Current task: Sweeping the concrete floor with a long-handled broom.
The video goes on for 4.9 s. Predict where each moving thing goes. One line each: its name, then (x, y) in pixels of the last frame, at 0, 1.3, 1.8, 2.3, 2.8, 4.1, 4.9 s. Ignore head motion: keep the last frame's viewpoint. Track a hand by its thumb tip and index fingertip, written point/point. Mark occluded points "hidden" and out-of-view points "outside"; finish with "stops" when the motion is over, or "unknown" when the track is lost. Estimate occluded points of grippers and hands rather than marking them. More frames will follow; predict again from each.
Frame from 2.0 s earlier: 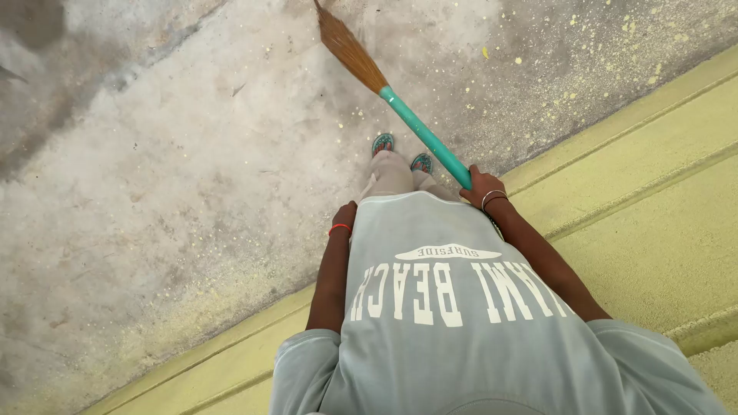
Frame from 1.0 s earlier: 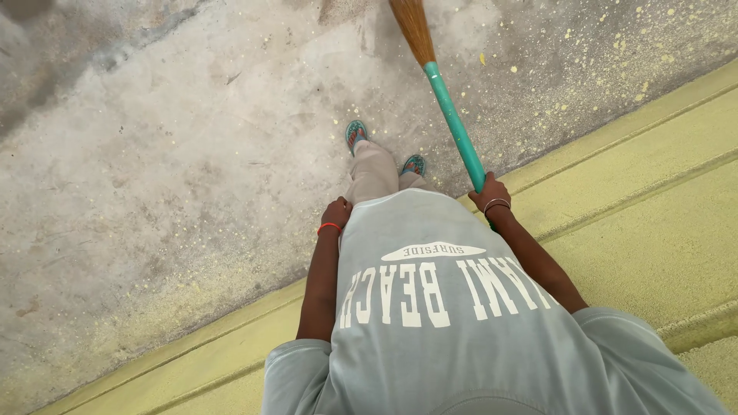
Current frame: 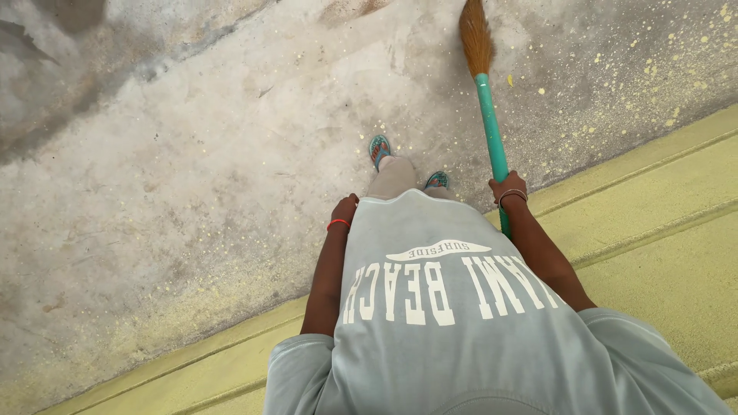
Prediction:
grass broom with green handle: (485, 97) (421, 72) (444, 53) (334, 96) (370, 37) (338, 41) outside
left hand: (362, 203)/(358, 199) (336, 185)/(335, 184) (342, 183)/(338, 179) (324, 177)/(324, 174) (312, 169)/(308, 168) (314, 134)/(310, 137) (327, 81)/(327, 77)
right hand: (489, 181)/(506, 179) (457, 147)/(473, 143) (458, 171)/(478, 157) (417, 132)/(409, 114) (424, 107)/(439, 99) (411, 88)/(418, 74) (481, 53)/(495, 65)

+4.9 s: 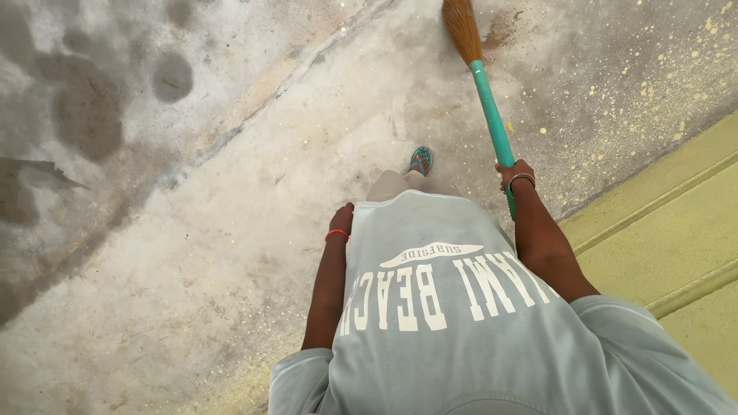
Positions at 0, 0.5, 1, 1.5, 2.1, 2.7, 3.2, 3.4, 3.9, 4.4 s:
grass broom with green handle: (481, 83) (496, 71) (463, 70) (549, 9) (520, 1) outside outside outside outside outside
left hand: (356, 211)/(355, 205) (363, 192)/(360, 190) (373, 135)/(368, 134) (368, 104)/(361, 105) (354, 72)/(348, 75) (351, 43)/(350, 44) outside outside outside outside
right hand: (494, 165)/(509, 172) (500, 182)/(515, 187) (503, 159)/(520, 156) (510, 114)/(521, 128) (507, 102)/(524, 112) (491, 39)/(507, 51) outside outside outside outside

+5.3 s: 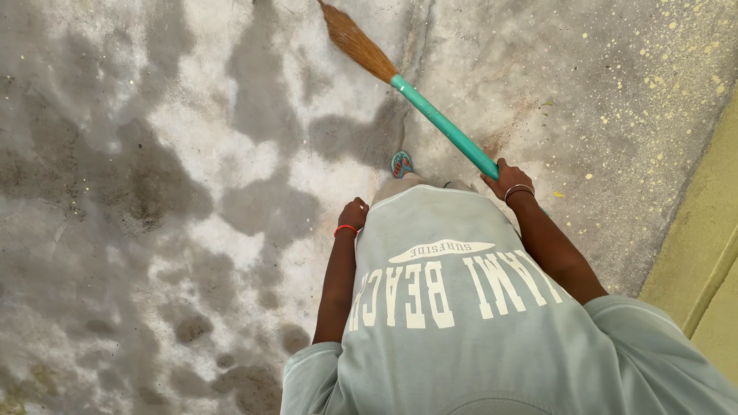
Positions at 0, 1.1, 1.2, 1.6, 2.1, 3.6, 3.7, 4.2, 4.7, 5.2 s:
grass broom with green handle: (411, 93) (436, 11) (416, 15) (411, 6) outside outside outside outside outside (456, 36)
left hand: (369, 202)/(365, 204) (352, 154)/(347, 156) (356, 136)/(351, 139) (368, 85)/(363, 88) (372, 51)/(365, 55) outside outside outside outside outside
right hand: (481, 176)/(498, 171) (480, 117)/(499, 118) (480, 107)/(498, 103) (487, 62)/(502, 52) (522, 29)/(539, 41) outside outside outside/(471, 2) (407, 5)/(408, 24) (341, 58)/(336, 69)

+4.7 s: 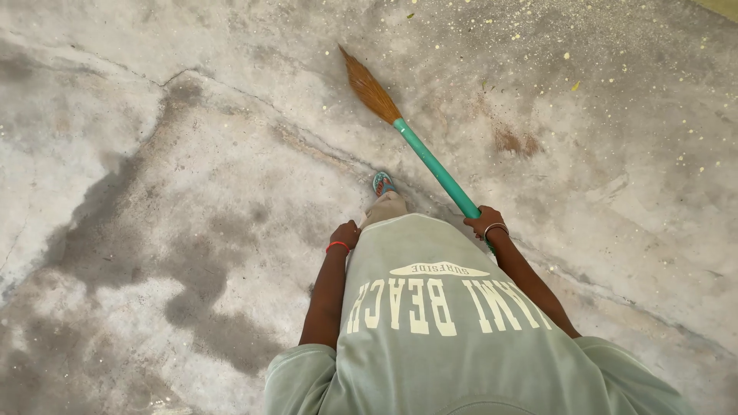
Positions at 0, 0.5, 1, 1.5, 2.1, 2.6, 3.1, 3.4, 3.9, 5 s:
grass broom with green handle: (411, 137) (495, 185) (529, 238) (429, 200) (493, 205) (521, 242) (495, 225) (439, 207) (463, 195) (523, 221)
left hand: (364, 226)/(357, 226) (361, 259)/(353, 261) (362, 253)/(356, 250) (358, 247)/(353, 243) (354, 257)/(348, 253) (363, 253)/(357, 247) stops
right hand: (464, 221)/(473, 221) (482, 285)/(486, 291) (475, 296)/(477, 301) (436, 291)/(443, 289) (466, 309)/(472, 308) (469, 296)/(465, 301) (448, 298)/(450, 301) (434, 302)/(438, 304) (453, 306)/(463, 298) (460, 274)/(462, 277)

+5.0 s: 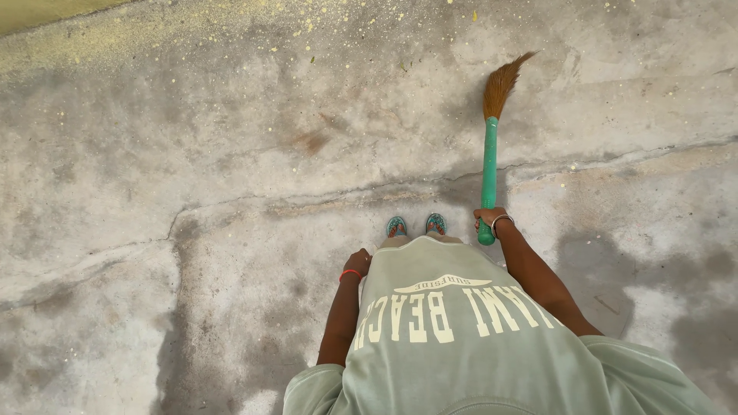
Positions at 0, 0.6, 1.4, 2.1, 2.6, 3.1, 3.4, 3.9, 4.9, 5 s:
grass broom with green handle: (491, 137) (372, 158) (485, 91) (411, 90) (393, 80) (512, 50) (514, 55) (431, 45) outside (488, 3)
left hand: (375, 251)/(370, 254) (361, 257)/(359, 255) (361, 232)/(355, 234) (367, 211)/(362, 213) (370, 207)/(364, 208) (382, 195)/(376, 198) (392, 185)/(388, 186) (394, 180)/(390, 179) (382, 103)/(380, 108) (383, 92)/(384, 96)
right hand: (474, 215)/(478, 217) (445, 227)/(449, 214) (478, 192)/(485, 190) (455, 173)/(466, 161) (464, 168)/(471, 153) (507, 152)/(515, 149) (508, 142)/(514, 145) (481, 120)/(491, 109) (495, 80)/(500, 84) (495, 85)/(502, 89)

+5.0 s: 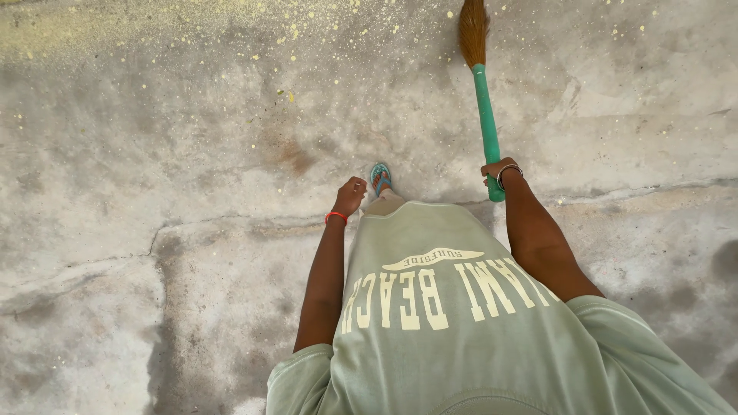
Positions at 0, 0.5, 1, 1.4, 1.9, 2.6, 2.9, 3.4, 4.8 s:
grass broom with green handle: (481, 84) (471, 82) (382, 105) (376, 95) (475, 55) (361, 73) (337, 77) outside (310, 5)
left hand: (366, 180)/(367, 180) (382, 169)/(390, 171) (381, 161)/(390, 164) (383, 165)/(389, 170) (376, 177)/(375, 184) (353, 176)/(353, 185) (353, 178)/(351, 186) (361, 153)/(358, 161) (358, 114)/(357, 123)
right hand: (482, 172)/(489, 173) (465, 156)/(469, 160) (433, 180)/(440, 167) (449, 183)/(455, 166) (474, 149)/(484, 147) (421, 154)/(427, 135) (426, 149)/(429, 129) (466, 103)/(479, 96) (422, 36)/(416, 21)

